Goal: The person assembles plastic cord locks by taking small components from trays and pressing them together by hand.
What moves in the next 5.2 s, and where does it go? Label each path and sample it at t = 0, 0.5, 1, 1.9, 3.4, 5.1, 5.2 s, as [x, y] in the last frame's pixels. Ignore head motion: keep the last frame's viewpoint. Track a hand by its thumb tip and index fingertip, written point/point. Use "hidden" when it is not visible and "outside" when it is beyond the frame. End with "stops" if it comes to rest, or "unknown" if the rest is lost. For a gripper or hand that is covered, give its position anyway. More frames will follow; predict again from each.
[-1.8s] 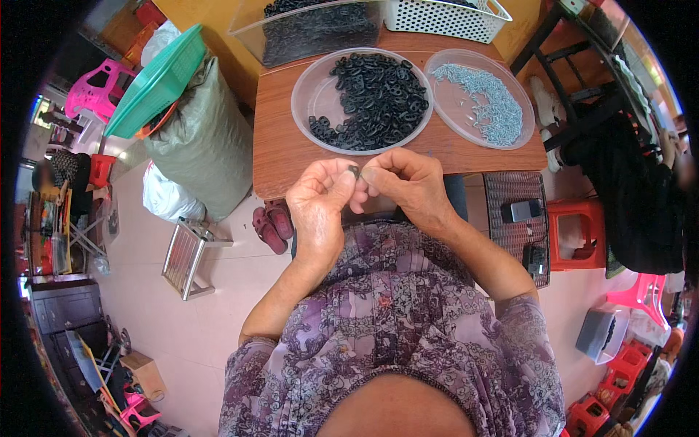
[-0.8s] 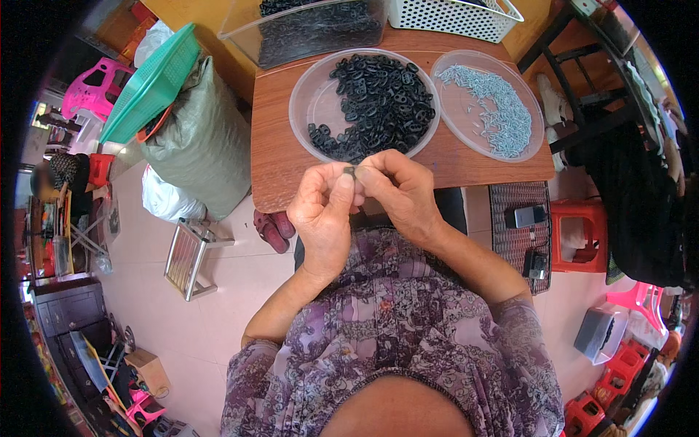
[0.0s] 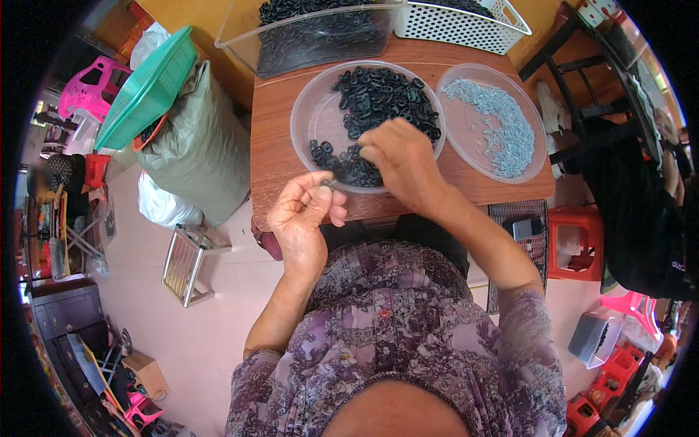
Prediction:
small black cord lock plunger: [327, 184] [311, 177] [303, 170] [321, 148] [337, 158] stops
black oval cord lock housing: hidden hidden [335, 142] [346, 154] stops
tiny silver metal spring: [333, 184] [317, 178] [310, 170] [327, 147] hidden hidden hidden
left hand: [324, 185]/[328, 174] [308, 178]/[311, 169] [300, 170]/[304, 163] [315, 150]/[320, 141] [332, 160]/[331, 151] [339, 162]/[335, 141] [339, 161]/[334, 142]
right hand: [368, 152]/[367, 148] [330, 152]/[336, 144] [339, 144]/[336, 135] [350, 151]/[340, 142] [355, 139]/[349, 140] [353, 146]/[349, 142] [354, 146]/[349, 141]

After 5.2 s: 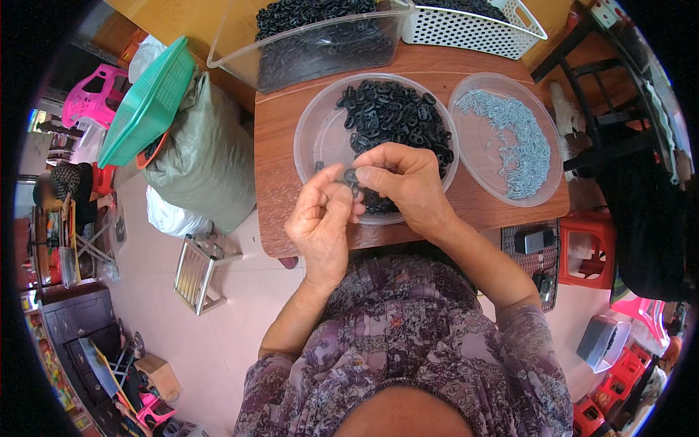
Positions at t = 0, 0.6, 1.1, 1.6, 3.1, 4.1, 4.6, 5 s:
small black cord lock plunger: [346, 182] [347, 184] [353, 189] [353, 194] [358, 203] hidden hidden hidden
black oval cord lock housing: [352, 176] [352, 178] [358, 180] [357, 189] [361, 198] [432, 61] hidden hidden
left hand: [346, 189]/[341, 167] [344, 186]/[338, 165] [350, 189]/[349, 165] [354, 197]/[347, 175] [358, 211]/[347, 189] [326, 179]/[320, 161] [335, 183]/[341, 171] [342, 188]/[349, 174]
right hand: [362, 173]/[357, 167] [361, 178]/[356, 170] [365, 199]/[362, 172] [366, 203]/[367, 180] [365, 206]/[368, 185] [449, 61]/[450, 58] [444, 108]/[432, 92] [473, 249]/[457, 231]

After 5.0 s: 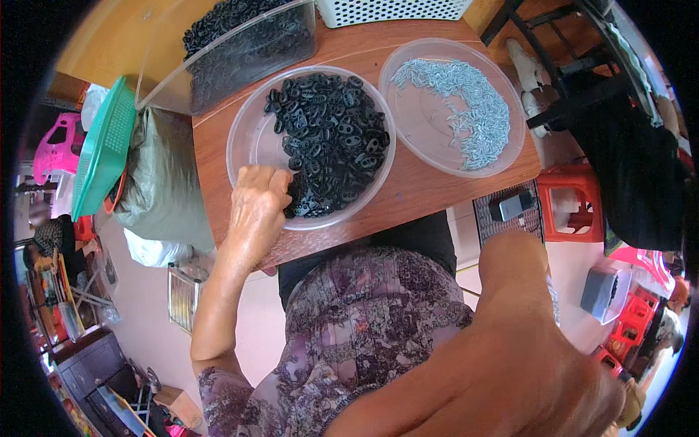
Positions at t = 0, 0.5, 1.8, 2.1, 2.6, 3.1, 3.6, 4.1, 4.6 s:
tiny silver metal spring: hidden hidden hidden hidden [321, 155] [336, 171] [297, 184] [292, 189] hidden
left hand: [282, 198]/[284, 184] [272, 187]/[275, 182] [289, 178]/[287, 165] [307, 160]/[309, 160] [302, 178]/[295, 162] [300, 189]/[298, 179] [281, 180]/[287, 178] [282, 188]/[287, 183] [285, 193]/[291, 192]
right hand: [371, 260]/[338, 247] [451, 117]/[446, 109] [350, 163]/[354, 159] [319, 174]/[332, 173] [328, 156]/[334, 157] [342, 168]/[344, 168] [306, 183]/[307, 182] [301, 185]/[300, 185] [299, 192]/[300, 198]

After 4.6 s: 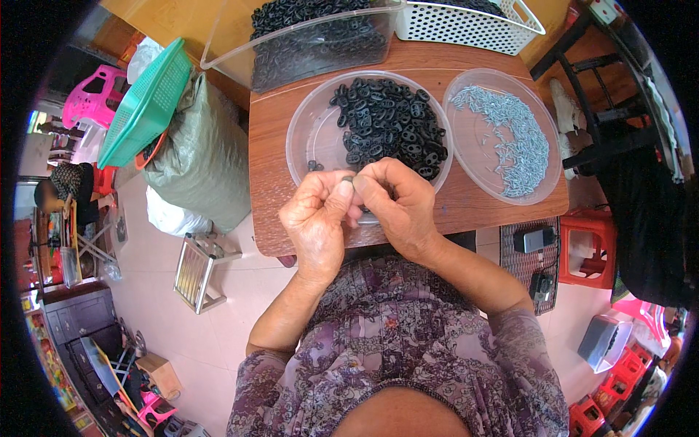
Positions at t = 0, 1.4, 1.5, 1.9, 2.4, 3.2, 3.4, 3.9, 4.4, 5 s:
small black cord lock plunger: [348, 179] [320, 180] [319, 177] [319, 166] [331, 172] [337, 177] [337, 176] [341, 173] [344, 172] [349, 172]
black oval cord lock housing: hidden [346, 148] [349, 143] [338, 168] [347, 163] [346, 167] [345, 169] [346, 168] [348, 169] [353, 170]
left hand: [348, 181]/[353, 182] [316, 180]/[322, 172] [316, 177]/[323, 169] [317, 167]/[322, 159] [326, 172]/[331, 163] [335, 179]/[334, 168] [335, 180]/[334, 168] [343, 177]/[336, 160] [347, 175]/[344, 157] [341, 172]/[343, 155]
right hand: [363, 183]/[362, 190] [354, 150]/[347, 148] [354, 146]/[340, 140] [346, 163]/[334, 159] [350, 160]/[341, 159] [354, 163]/[346, 160] [352, 166]/[344, 164] [356, 170]/[349, 162] [360, 177]/[356, 173] [359, 185]/[358, 159]

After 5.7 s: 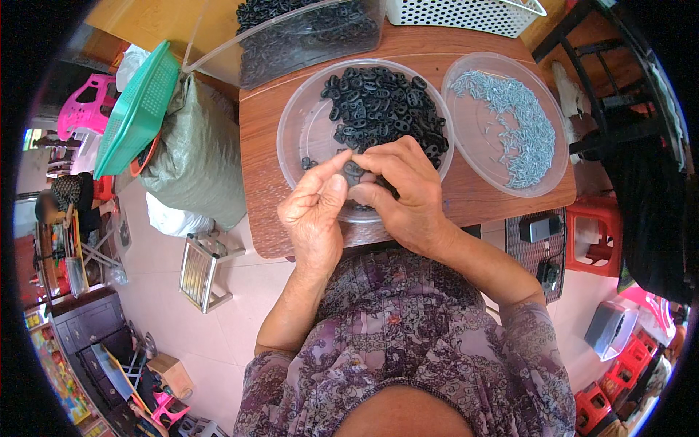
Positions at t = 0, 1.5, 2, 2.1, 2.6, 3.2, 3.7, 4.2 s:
small black cord lock plunger: [348, 177] [345, 194] [346, 195] [346, 195] hidden hidden hidden hidden
black oval cord lock housing: [353, 172] [349, 188] [349, 190] [350, 191] [375, 155] hidden hidden hidden
small black cord lock plunger: hidden hidden hidden hidden hidden hidden [336, 146] [354, 156]
left hand: [343, 176]/[342, 153] [336, 196]/[335, 175] [333, 199]/[337, 185] [336, 198]/[341, 186] [334, 164]/[337, 153] [332, 138]/[334, 128] [333, 153]/[332, 141] [352, 163]/[349, 153]
right hand: [363, 187]/[363, 163] [352, 203]/[357, 174] [349, 201]/[354, 177] [350, 203]/[355, 184] [386, 155]/[382, 147] outside [411, 109]/[406, 101] [367, 163]/[364, 155]

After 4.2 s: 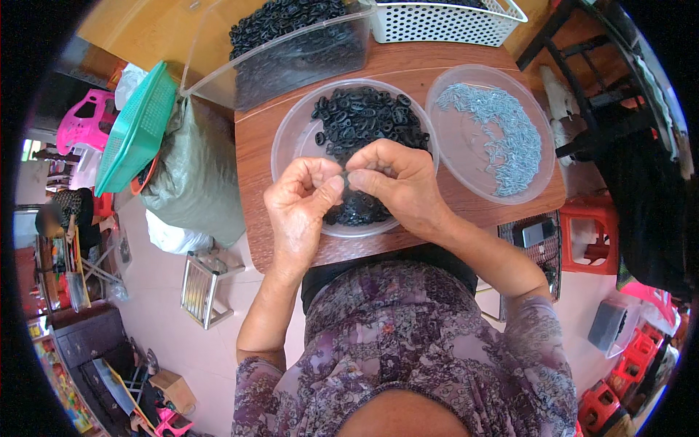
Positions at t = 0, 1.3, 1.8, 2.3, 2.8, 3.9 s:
small black cord lock plunger: [343, 175] [342, 196] [344, 187] [341, 188] [341, 193] [341, 200]
left hand: [341, 181]/[338, 172] [342, 195]/[341, 191] [343, 189]/[343, 180] [339, 189]/[339, 181] [339, 196]/[341, 186] [343, 205]/[344, 201]
right hand: [356, 181]/[352, 173] [447, 152]/[447, 152] [454, 141]/[456, 137] [357, 190]/[357, 178] [355, 194]/[354, 180] [350, 197]/[347, 192]

